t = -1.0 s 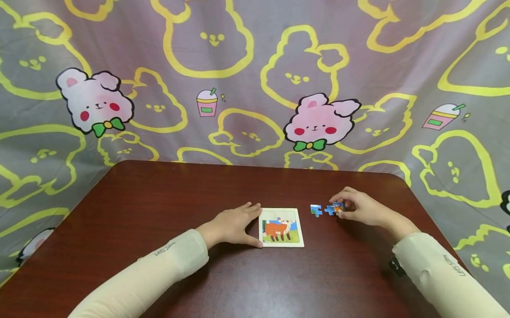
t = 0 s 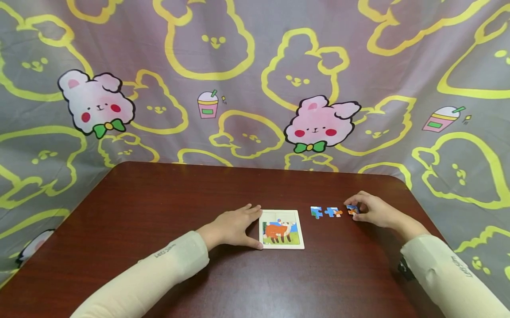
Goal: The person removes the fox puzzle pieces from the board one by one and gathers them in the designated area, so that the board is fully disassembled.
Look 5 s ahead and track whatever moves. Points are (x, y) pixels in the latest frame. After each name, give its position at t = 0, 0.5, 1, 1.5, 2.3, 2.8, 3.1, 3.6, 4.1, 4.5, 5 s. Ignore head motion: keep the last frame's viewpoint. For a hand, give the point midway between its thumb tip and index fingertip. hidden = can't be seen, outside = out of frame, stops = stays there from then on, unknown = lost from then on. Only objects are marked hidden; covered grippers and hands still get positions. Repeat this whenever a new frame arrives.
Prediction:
right hand: (348, 212) (347, 213) (344, 211) (321, 210) (279, 221) (274, 227) stops

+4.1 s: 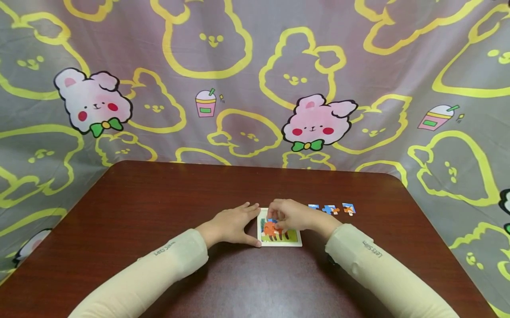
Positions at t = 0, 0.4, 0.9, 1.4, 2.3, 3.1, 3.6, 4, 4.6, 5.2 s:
green tree and fox back puzzle piece: (267, 226) (268, 226) (269, 227) (276, 226) (295, 221) (315, 219) (318, 224) stops
right hand: (272, 226) (272, 225) (271, 225) (277, 223) (298, 218) (319, 215) (321, 220) (321, 221) (320, 218) (299, 217)

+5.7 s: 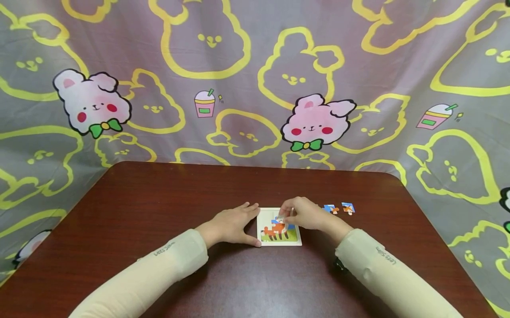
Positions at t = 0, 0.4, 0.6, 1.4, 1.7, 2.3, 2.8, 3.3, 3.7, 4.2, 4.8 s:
orange fox body and blue puzzle piece: (277, 225) (277, 225) (277, 225) (277, 226) (277, 225) (278, 224) (278, 224) (278, 223) (283, 222) (293, 221) (312, 219)
right hand: (281, 220) (277, 222) (277, 223) (278, 223) (278, 222) (278, 221) (276, 219) (276, 219) (282, 216) (293, 215) (313, 213)

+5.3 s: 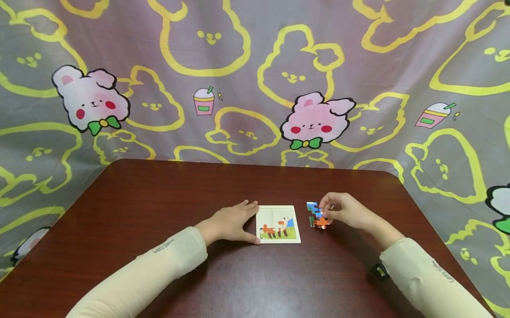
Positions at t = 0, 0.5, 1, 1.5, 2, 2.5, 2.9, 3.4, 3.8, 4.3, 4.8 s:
orange fox body and blue puzzle piece: (321, 219) (330, 223) (333, 224) stops
right hand: (323, 213) (330, 215) (332, 217) (333, 211) (308, 212) (290, 218) (286, 222) stops

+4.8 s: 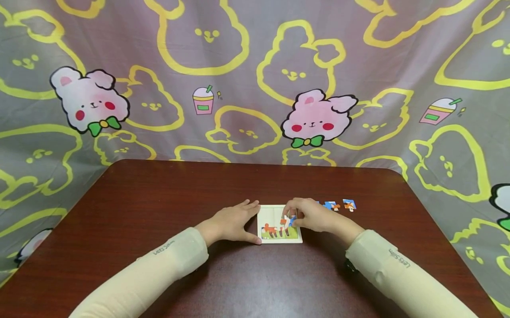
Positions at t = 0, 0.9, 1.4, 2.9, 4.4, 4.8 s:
white fox face puzzle piece: (288, 221) (289, 221) (289, 219) (316, 211) (352, 216) (354, 219)
right hand: (287, 222) (287, 224) (286, 222) (315, 212) (350, 216) (353, 219)

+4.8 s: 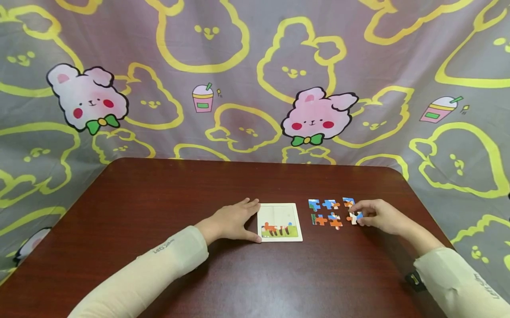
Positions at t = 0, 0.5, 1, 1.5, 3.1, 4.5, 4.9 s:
right hand: (353, 218) (354, 217) (356, 212) (325, 207) (270, 229) stops

